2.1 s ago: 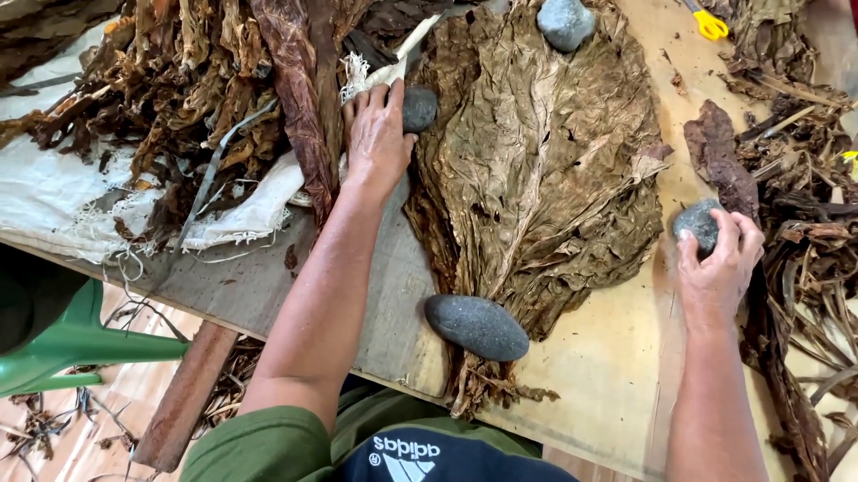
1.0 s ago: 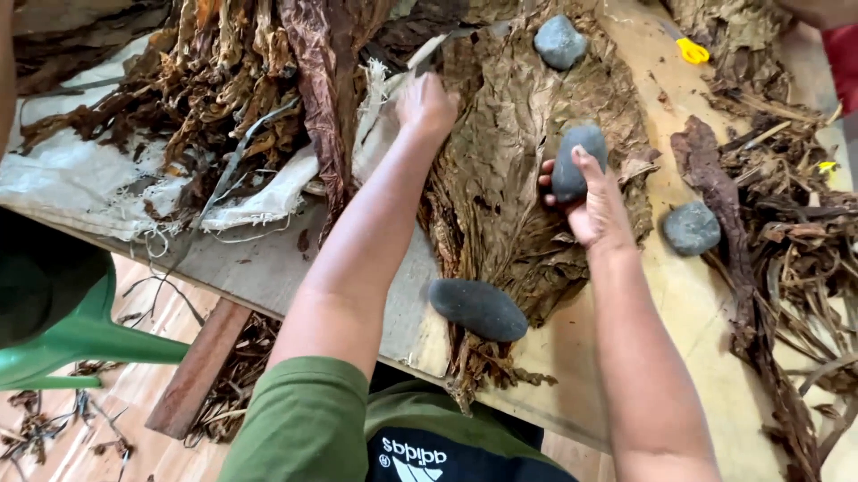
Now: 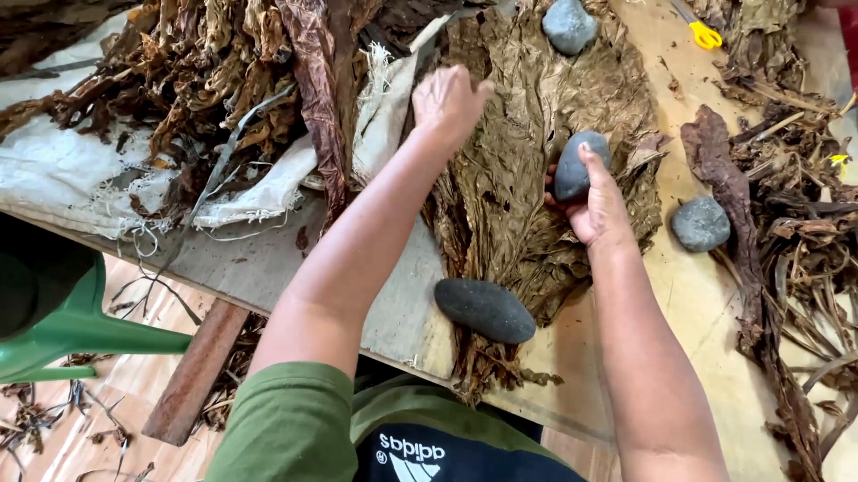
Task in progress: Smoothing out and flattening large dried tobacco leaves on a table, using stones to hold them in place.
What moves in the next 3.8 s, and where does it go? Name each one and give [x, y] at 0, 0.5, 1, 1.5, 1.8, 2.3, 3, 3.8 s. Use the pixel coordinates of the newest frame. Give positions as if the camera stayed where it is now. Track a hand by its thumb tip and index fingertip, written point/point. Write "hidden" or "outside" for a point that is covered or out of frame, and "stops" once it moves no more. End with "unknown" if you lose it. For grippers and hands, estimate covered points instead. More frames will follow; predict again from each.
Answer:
small dark oblong stone: [579, 166] [578, 162] [541, 112] [508, 124] [478, 73] [465, 97] stops
broad tan tobacco leaf: [534, 174] [534, 166] [533, 170] [542, 169] [545, 171] [534, 171] [529, 160] [524, 159]
left hand: [489, 82]/[469, 101] [430, 107]/[440, 93] [450, 96]/[434, 109] [427, 113]/[430, 93] [424, 114]/[423, 88] [414, 111]/[415, 82] [579, 189]/[595, 176] [606, 190]/[610, 182]
right hand: [579, 146]/[570, 149] [574, 144]/[566, 147] [535, 90]/[537, 86] [494, 102]/[494, 118] [453, 76]/[472, 63] [539, 78]/[553, 64] [689, 177]/[691, 179] [676, 170]/[689, 171]

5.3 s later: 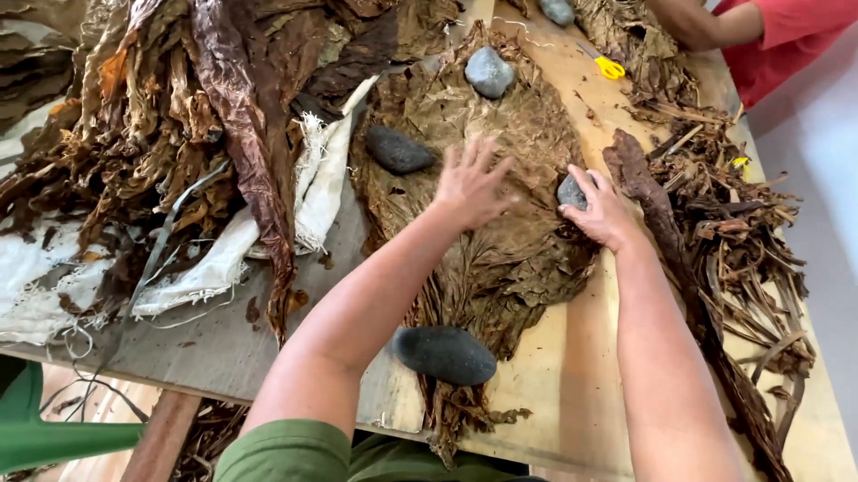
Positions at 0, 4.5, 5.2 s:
large reddish-brown tobacco leaf: [247, 147] [242, 157] [412, 161]
left hand: [519, 197]/[512, 160] [229, 167]/[219, 180] [400, 170]/[409, 167]
right hand: [561, 213]/[570, 169] outside [431, 217]/[436, 177]

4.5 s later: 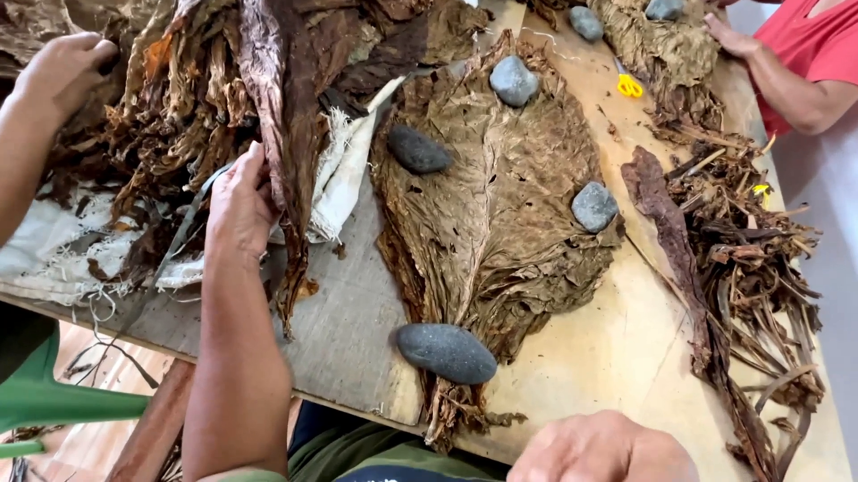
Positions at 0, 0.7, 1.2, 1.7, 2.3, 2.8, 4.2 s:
large reddish-brown tobacco leaf: [277, 141] [437, 159] [503, 198] [524, 198] [513, 197] [568, 153] [531, 276]
left hand: [266, 147]/[253, 161] [426, 165]/[434, 164] [493, 166]/[482, 163] [451, 159]/[448, 165] [470, 167]/[466, 169] [422, 58]/[431, 59] [478, 170]/[448, 174]
right hand: outside [452, 212]/[460, 175] [521, 200]/[526, 187] [601, 182]/[595, 186] [549, 213]/[571, 218] [733, 198]/[724, 200] [546, 192]/[547, 187]

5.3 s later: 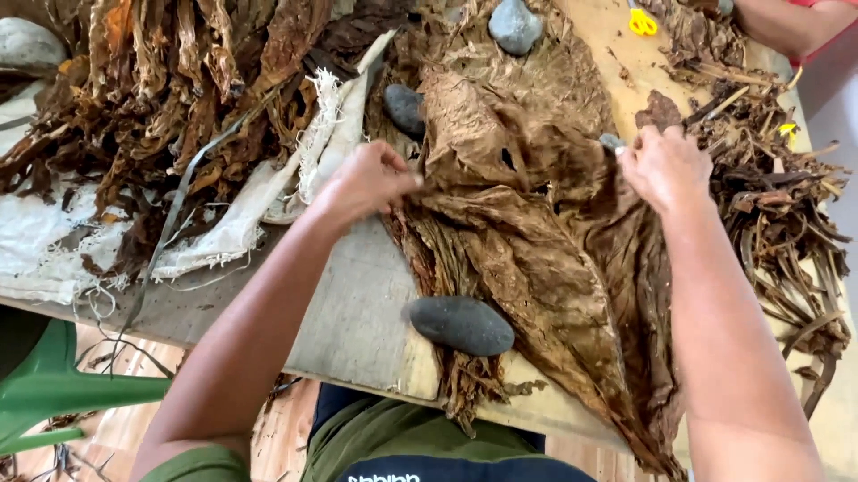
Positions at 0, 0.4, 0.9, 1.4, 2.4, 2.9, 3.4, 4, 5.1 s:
large reddish-brown tobacco leaf: [550, 228] [513, 212] [541, 185] [567, 209] [581, 177] [586, 183] [561, 155] [549, 170] [563, 158]
left hand: [419, 185]/[407, 177] [439, 79]/[410, 83] [422, 45]/[421, 33] outside [543, 61]/[549, 63] [506, 14]/[497, 7] [511, 61]/[472, 65] [450, 75]/[433, 100] [429, 11]/[428, 37]
right hand: [623, 150]/[642, 152] [492, 101]/[499, 95] [670, 7]/[651, 12] [690, 68]/[652, 48] outside outside outside [631, 73]/[634, 99] [713, 54]/[707, 81]

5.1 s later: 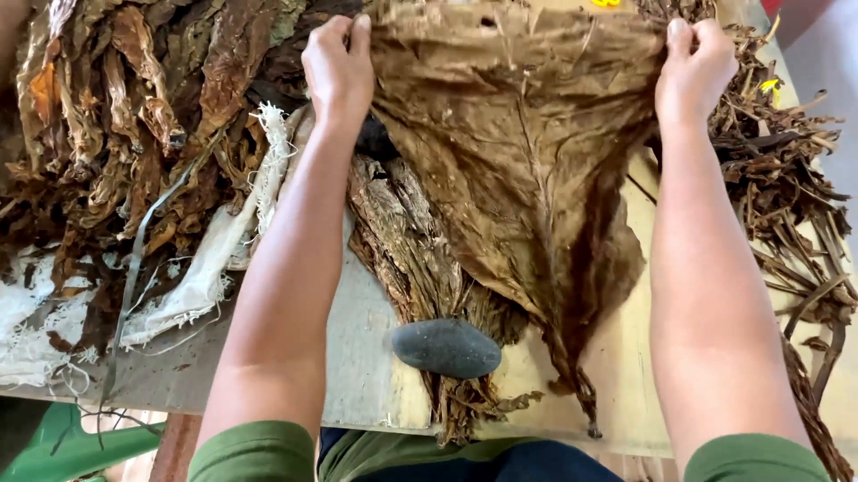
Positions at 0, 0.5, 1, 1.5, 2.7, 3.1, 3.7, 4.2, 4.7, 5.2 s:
small dark oblong stone: [374, 138] [374, 138] [374, 138] [374, 138] [374, 138] [374, 138] [374, 138] [374, 138] [374, 138] [354, 116]
round speckled gray stone: hidden hidden hidden hidden [587, 157] [587, 157] [587, 157] [587, 157] [587, 157] [588, 139]
large dark oval stone: [446, 348] [446, 348] [446, 348] [446, 348] [446, 348] [449, 346] [573, 432] [457, 332] [463, 333] [464, 334]
large reddish-brown tobacco leaf: [530, 154] [530, 166] [524, 173] [540, 172] [500, 213] [503, 199] [479, 220] [475, 193] [479, 172] [479, 172]
left hand: [362, 23]/[368, 50] [447, 139]/[435, 142] [411, 123]/[393, 145] [412, 120]/[394, 117] [459, 288]/[512, 290] [488, 227]/[484, 229] [438, 313]/[438, 306] [403, 342]/[421, 342] [370, 191]/[366, 169] [368, 125]/[351, 125]
right hand: [673, 22]/[670, 51] [616, 107]/[620, 119] [643, 116]/[646, 139] [693, 157]/[681, 161] [564, 317]/[558, 320] [487, 372]/[481, 329] outside/[579, 399] [462, 380]/[456, 317] [480, 336]/[466, 299] [581, 163]/[589, 125]

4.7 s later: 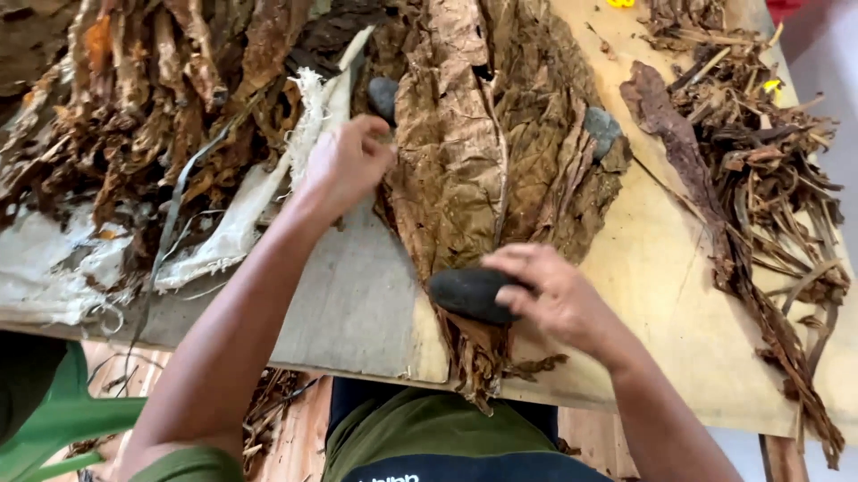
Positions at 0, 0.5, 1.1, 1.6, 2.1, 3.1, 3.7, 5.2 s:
small dark oblong stone: [383, 98] [380, 94] [385, 103] [380, 85] [341, 81] [320, 91] stops
round speckled gray stone: [601, 131] [600, 125] [646, 115] [642, 211] [641, 226] stops
large reddish-brown tobacco leaf: [496, 147] [496, 147] [496, 147] [496, 147] [495, 152] [494, 166] [487, 169] [490, 156]
left hand: [397, 157]/[393, 137] [393, 101]/[377, 101] [382, 128]/[402, 80] [387, 110]/[375, 67] [336, 101]/[315, 46] [397, 130]/[374, 153] [374, 175]/[360, 170] [387, 110]/[373, 119]
right hand: [499, 290]/[486, 258] [591, 149]/[600, 114] [615, 147]/[643, 107] [619, 227]/[641, 187] [570, 126]/[590, 153] [600, 157]/[625, 167] [600, 225]/[624, 223] [592, 131]/[601, 136]

